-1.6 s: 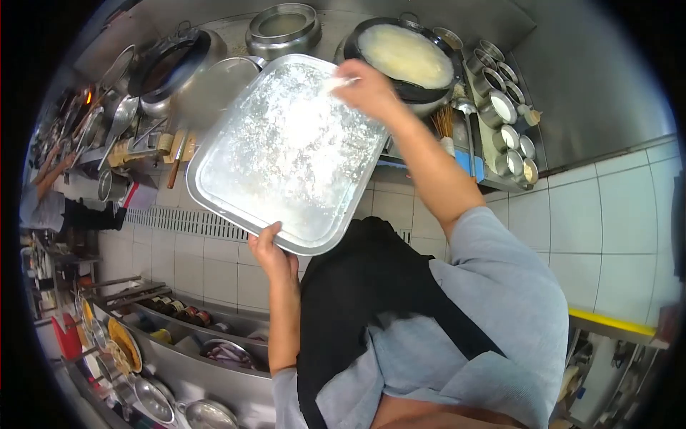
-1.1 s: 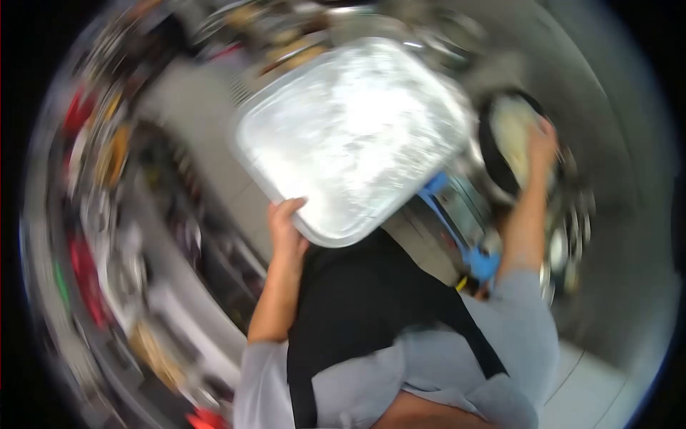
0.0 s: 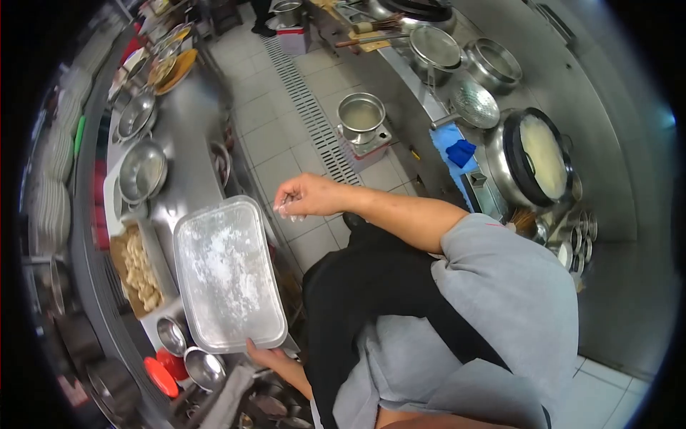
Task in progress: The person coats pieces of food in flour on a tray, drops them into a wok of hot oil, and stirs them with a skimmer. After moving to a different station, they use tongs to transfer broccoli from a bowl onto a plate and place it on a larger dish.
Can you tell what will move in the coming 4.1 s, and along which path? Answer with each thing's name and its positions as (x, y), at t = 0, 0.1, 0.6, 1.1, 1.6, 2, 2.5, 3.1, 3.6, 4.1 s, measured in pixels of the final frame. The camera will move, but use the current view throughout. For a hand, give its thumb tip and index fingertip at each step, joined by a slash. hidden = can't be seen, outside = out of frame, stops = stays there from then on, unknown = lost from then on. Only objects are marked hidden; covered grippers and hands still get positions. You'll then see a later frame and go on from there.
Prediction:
flour-dusted metal tray: (228, 276) (228, 273) (224, 252) (189, 219) stops
left hand: (243, 335)/(243, 329) (241, 333)/(244, 329) (221, 202)/(206, 206) (285, 118)/(284, 117) (247, 73)/(246, 74) (262, 59)/(263, 60) (264, 36)/(261, 39) (280, 25)/(277, 28) (275, 35)/(273, 37) (251, 44)/(251, 46)
right hand: (278, 209)/(276, 208) (284, 196)/(283, 196) (340, 66)/(338, 72) (422, 40)/(418, 42) (425, 16)/(424, 18) (429, 8)/(430, 10) (490, 47)/(490, 49) (488, 48)/(488, 50) (487, 26)/(486, 29) (437, 9)/(442, 10)

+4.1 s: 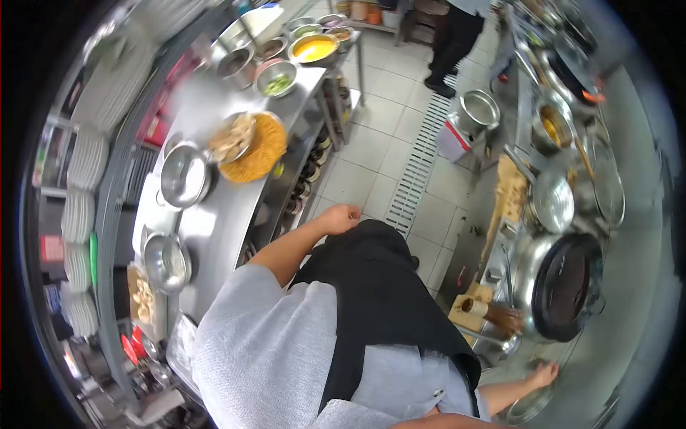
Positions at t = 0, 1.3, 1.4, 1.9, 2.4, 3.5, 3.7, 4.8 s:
flour-dusted metal tray: (182, 349) (191, 367) (190, 368) (174, 384) (132, 321) hidden hidden (122, 304)
small shallow steel dish: hidden (137, 249) (137, 249) (137, 249) hidden (152, 147) (144, 163) (112, 272)
left hand: (352, 220)/(353, 214) (229, 381)/(230, 374) (229, 379)/(228, 375) (225, 405)/(219, 399) (166, 354)/(165, 350) (141, 204)/(134, 202) (146, 202)/(137, 200) (200, 404)/(201, 402)
right hand: (549, 357)/(552, 358) (347, 228)/(347, 231) (322, 229)/(323, 230) (150, 243)/(153, 237) (142, 225)/(145, 220) (173, 131)/(175, 132) (168, 165)/(170, 165) (165, 338)/(166, 337)

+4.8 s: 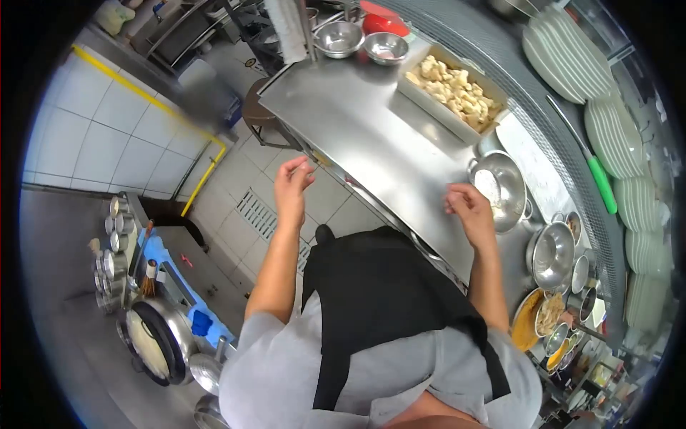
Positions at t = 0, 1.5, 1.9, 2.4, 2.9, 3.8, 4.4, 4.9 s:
wire mesh skimmer: (211, 413) (211, 413) (211, 413) (211, 413) (211, 413) (211, 413) (190, 419) (99, 324)
white towel: (287, 29) (279, 34) (242, 23) (227, 6) (224, 21) (243, 57) hidden hidden
left hand: (304, 161)/(303, 156) (208, 253)/(203, 263) (207, 146)/(210, 146) (236, 19)/(249, 24) (230, 30)/(231, 20) (218, 342)/(224, 337) (197, 347)/(196, 344) unknown
right hand: (449, 192)/(445, 185) (286, 42)/(297, 49) (244, 51)/(258, 61) (247, 28)/(252, 30) (277, 26)/(277, 30) (223, 204)/(226, 203) (194, 354)/(200, 355) (107, 282)/(109, 286)

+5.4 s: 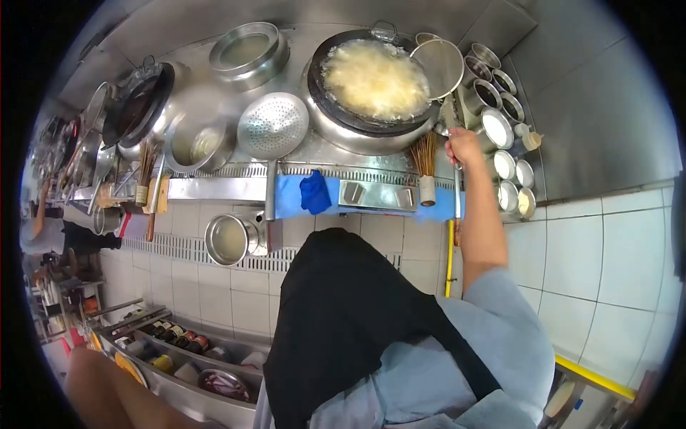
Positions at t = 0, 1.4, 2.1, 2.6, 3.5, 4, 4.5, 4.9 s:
wire mesh skimmer: (435, 69) (425, 60) (450, 62) (401, 73) (432, 43) (443, 67) (386, 66) (375, 73)
right hand: (449, 134)/(444, 126) (446, 133)/(444, 126) (462, 122)/(459, 127) (435, 124)/(432, 125) (471, 121)/(467, 112) (472, 132)/(468, 126) (456, 148)/(448, 138) (454, 151)/(446, 141)

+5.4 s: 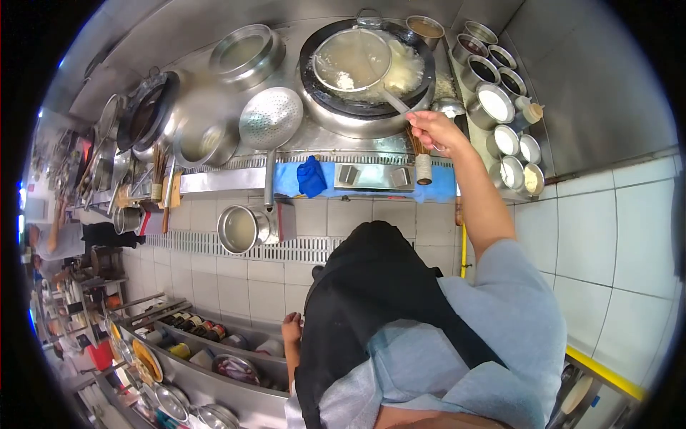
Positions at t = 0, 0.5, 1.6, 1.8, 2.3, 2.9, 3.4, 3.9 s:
wire mesh skimmer: (352, 60) (346, 58) (458, 35) (464, 38) (432, 23) (393, 55) (381, 51) (411, 33)
right hand: (410, 118)/(404, 115) (392, 111)/(390, 114) (475, 102)/(472, 95) (471, 102)/(470, 94) (475, 88)/(469, 76) (444, 90)/(448, 94) (412, 91)/(411, 92) (446, 91)/(444, 90)

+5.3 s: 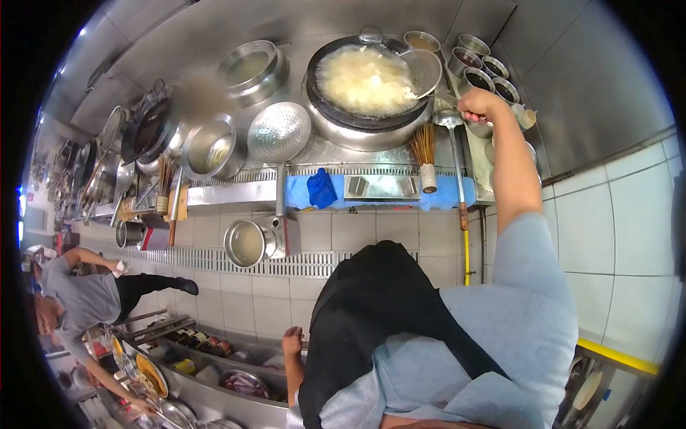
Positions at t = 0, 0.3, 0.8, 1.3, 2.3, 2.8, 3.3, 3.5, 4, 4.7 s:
wire mesh skimmer: (416, 73) (394, 81) (392, 81) (397, 56) (427, 42) (456, 39) (432, 60) (436, 37) (168, 182) (154, 230)
left hand: (298, 330)/(296, 323) (308, 341)/(306, 335) (297, 329)/(294, 327) (295, 346)/(292, 344) (299, 317)/(298, 317) (310, 312)/(307, 312) (314, 334)/(308, 332) (313, 337)/(311, 337) (265, 362)/(260, 360) (254, 426)/(253, 428)
right hand: (458, 107)/(460, 111) (440, 112)/(443, 115) (435, 119)/(435, 119) (446, 109)/(441, 102) (455, 122)/(450, 110) (468, 112)/(467, 100) (460, 119)/(460, 109) (450, 112)/(450, 101) (236, 186)/(237, 185) (188, 302)/(183, 296)

